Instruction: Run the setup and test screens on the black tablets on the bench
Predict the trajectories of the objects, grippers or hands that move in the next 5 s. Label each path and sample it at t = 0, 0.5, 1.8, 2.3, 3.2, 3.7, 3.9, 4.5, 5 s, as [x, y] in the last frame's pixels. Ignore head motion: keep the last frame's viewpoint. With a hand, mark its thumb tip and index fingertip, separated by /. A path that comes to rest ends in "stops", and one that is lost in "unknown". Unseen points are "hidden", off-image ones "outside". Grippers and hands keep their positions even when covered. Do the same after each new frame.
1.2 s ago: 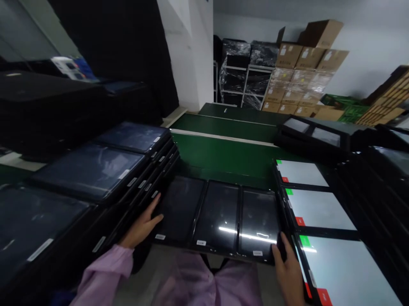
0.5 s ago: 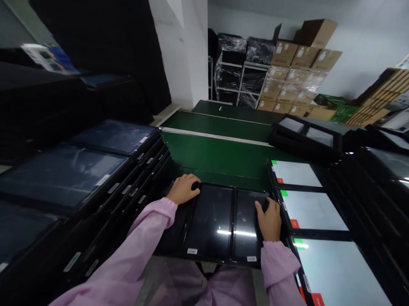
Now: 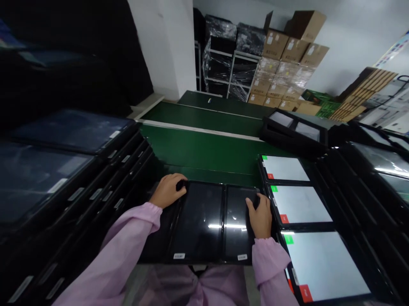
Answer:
black tray holding three tablets: [199, 221] [199, 221] [199, 221] [199, 221] [199, 221] [199, 221] [200, 221] [198, 210] [197, 210]
left hand: [183, 188]/[187, 182] [222, 192]/[227, 186] [226, 189]/[224, 185] unknown
right hand: [249, 198]/[256, 193] [253, 197]/[256, 193] [253, 200]/[257, 193] [252, 215]/[259, 203] [252, 220]/[264, 207] unknown

